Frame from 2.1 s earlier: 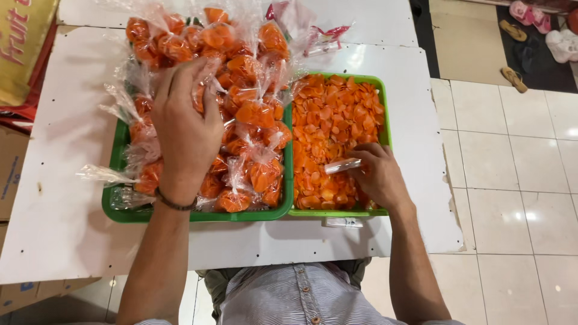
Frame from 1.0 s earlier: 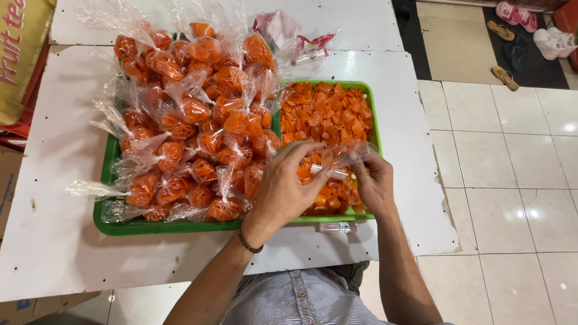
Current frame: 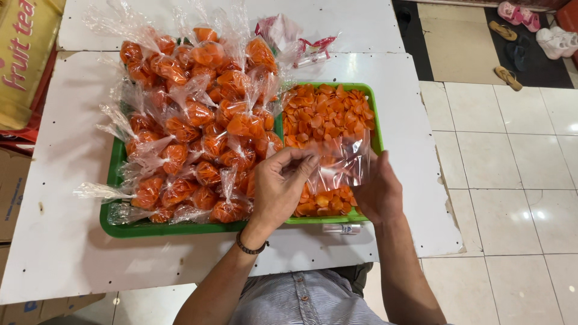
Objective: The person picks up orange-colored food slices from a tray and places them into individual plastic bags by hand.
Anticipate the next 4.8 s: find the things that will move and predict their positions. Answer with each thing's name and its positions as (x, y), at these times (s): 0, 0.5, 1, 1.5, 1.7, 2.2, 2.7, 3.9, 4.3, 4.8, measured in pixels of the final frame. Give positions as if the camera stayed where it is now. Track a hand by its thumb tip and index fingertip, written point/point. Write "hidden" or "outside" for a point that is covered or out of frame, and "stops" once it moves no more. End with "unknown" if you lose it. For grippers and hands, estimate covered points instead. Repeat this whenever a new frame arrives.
clear plastic bag for orange slices: (339, 162) (338, 164) (339, 161) (336, 160) (334, 156) (322, 164) (318, 162) (315, 154) (327, 169) (327, 169)
left hand: (315, 158)/(316, 159) (312, 161)/(314, 159) (300, 160)/(308, 158) (301, 156)/(307, 156) (306, 156)/(309, 156) (317, 164)/(308, 171) (317, 164)/(317, 160) (316, 160)/(315, 152) (317, 166)/(317, 156) (322, 169)/(327, 158)
right hand: (387, 155)/(351, 141) (384, 149)/(374, 159) (383, 154)/(389, 147) (385, 158)/(390, 156) (299, 192)/(323, 165) (336, 165)/(336, 166) (324, 176)/(329, 165) (326, 165)/(328, 161) (331, 172)/(344, 157) (334, 168)/(351, 161)

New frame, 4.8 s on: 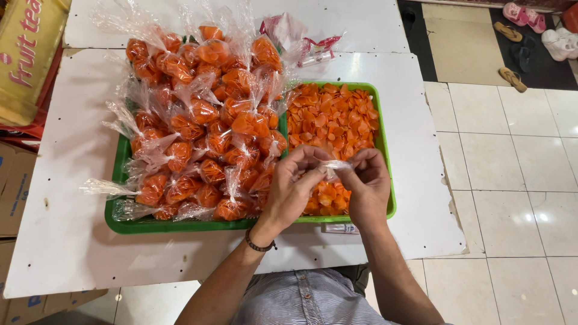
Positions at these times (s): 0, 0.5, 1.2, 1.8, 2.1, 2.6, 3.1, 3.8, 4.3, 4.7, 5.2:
clear plastic bag for orange slices: (332, 168) (329, 167) (308, 155) (308, 160) (309, 159) (308, 163) (308, 161) stops
left hand: (327, 168)/(333, 157) (316, 169)/(318, 161) (294, 155)/(298, 153) (293, 155)/(297, 154) (295, 157)/(299, 156) (305, 160)/(308, 155) (296, 155)/(299, 153) (299, 159)/(299, 156) (298, 158)/(298, 157) (296, 156)/(297, 153) (291, 153)/(292, 153)
right hand: (339, 167)/(355, 160) (345, 167)/(330, 167) (332, 151)/(329, 142) (308, 172)/(305, 159) (333, 150)/(327, 144) (309, 174)/(308, 158) (304, 180)/(308, 145) (333, 149)/(332, 134) (310, 163)/(307, 145) (334, 145)/(322, 133) (296, 175)/(301, 157)

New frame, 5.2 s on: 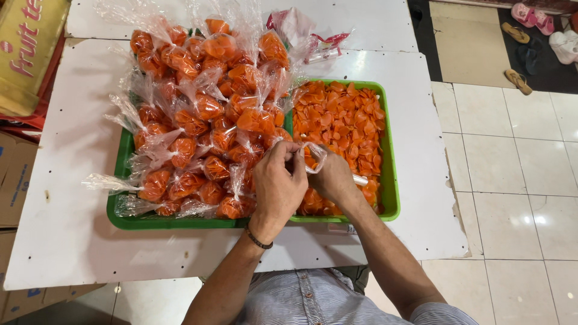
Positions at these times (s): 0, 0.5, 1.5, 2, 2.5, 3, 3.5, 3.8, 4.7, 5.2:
clear plastic bag for orange slices: (312, 158) (313, 159) (314, 158) (317, 162) (316, 160) (314, 159) (319, 162) (323, 162) (332, 160) (330, 166)
left hand: (298, 151)/(299, 151) (299, 152)/(300, 152) (303, 151)/(305, 150) (301, 151)/(304, 151) (300, 151)/(301, 152) (299, 152)/(301, 152) (310, 156)/(309, 156) (312, 159)/(313, 156) (333, 165)/(333, 151) (329, 164)/(334, 165)
right hand: (301, 173)/(307, 155) (332, 144)/(333, 135) (318, 156)/(320, 133) (333, 133)/(330, 135) (321, 168)/(319, 157) (316, 166)/(319, 148) (318, 167)/(322, 154) (322, 156)/(328, 144) (322, 181)/(329, 144) (360, 139)/(355, 139)

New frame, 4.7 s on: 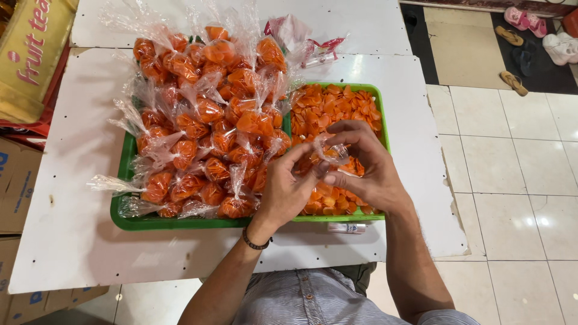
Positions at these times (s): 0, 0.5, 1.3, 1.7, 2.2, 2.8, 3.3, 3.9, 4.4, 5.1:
clear plastic bag for orange slices: (329, 156) (326, 163) (328, 178) (338, 191) (349, 191) (330, 165) (323, 175) (323, 171) (323, 171) (332, 175)
left hand: (329, 161)/(329, 148) (326, 161)/(331, 161) (334, 187)/(334, 177) (349, 190)/(342, 196) (336, 173)/(352, 181) (315, 160)/(326, 167) (310, 158)/(317, 156) (314, 156)/(321, 158) (318, 154)/(325, 159) (325, 165)/(329, 172)
right hand: (319, 177)/(325, 141) (355, 137)/(351, 136) (355, 136)/(362, 143) (321, 150)/(354, 162) (344, 131)/(358, 124) (366, 150)/(376, 141) (317, 180)/(327, 163) (311, 182)/(335, 158) (310, 183)/(337, 154) (337, 171)/(325, 160)

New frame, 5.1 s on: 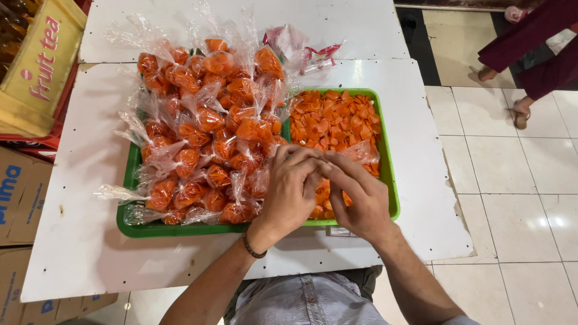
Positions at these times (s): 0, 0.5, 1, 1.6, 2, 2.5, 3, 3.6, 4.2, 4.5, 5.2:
clear plastic bag for orange slices: (329, 179) (325, 183) (344, 190) (324, 176) (324, 180) (324, 183) (321, 176) (326, 176) (315, 172) (319, 177) (241, 150)
left hand: (322, 169)/(327, 176) (318, 172)/(320, 175) (341, 177)/(342, 170) (330, 153)/(325, 152) (326, 169)/(327, 164) (326, 169)/(329, 170) (315, 159)/(323, 155) (326, 170)/(329, 166) (322, 167)/(327, 164) (326, 168)/(332, 168) (249, 141)/(252, 138)
right hand: (334, 175)/(320, 164) (348, 180)/(348, 187) (352, 149)/(350, 150) (327, 162)/(328, 163) (340, 162)/(332, 170) (329, 166)/(330, 168) (332, 167)/(329, 166) (335, 157)/(331, 160) (326, 157)/(326, 157) (341, 143)/(339, 151) (338, 180)/(348, 171)

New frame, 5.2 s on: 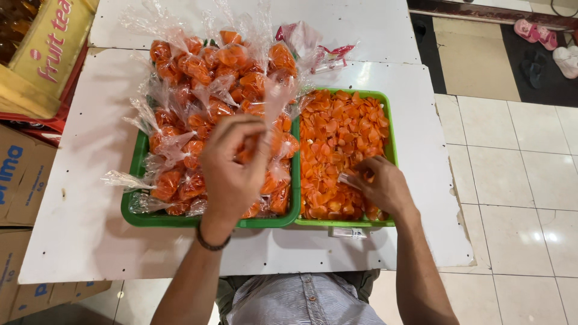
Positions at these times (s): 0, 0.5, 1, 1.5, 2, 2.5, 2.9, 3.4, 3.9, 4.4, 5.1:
clear plastic bag for orange slices: (256, 144) (223, 125) stops
clear empty plastic bag: hidden hidden (354, 164) (357, 160) (354, 154) (350, 154) (352, 149) (344, 154) (349, 161) (348, 166) (350, 165)
small roll of plastic bags: (350, 181) (355, 174) (351, 161) (357, 160) (364, 159) stops
left hand: (266, 136)/(269, 134) (236, 120)/(227, 97) (338, 167)/(342, 148) (352, 161)/(349, 151) (325, 143)/(329, 139) (305, 144)/(314, 140) (301, 151)/(304, 147) (365, 178)/(359, 169) (345, 169)/(348, 163) (342, 170)/(345, 164) (339, 171)/(340, 167)
right hand: (346, 181)/(356, 173) (359, 174)/(360, 175) (360, 160)/(358, 168) (379, 153)/(369, 163) (392, 153)/(390, 162) (384, 162)/(393, 146) (401, 147)/(397, 155) (366, 169)/(363, 173) (357, 181)/(365, 176) (350, 178)/(363, 165) (358, 167)/(370, 167)

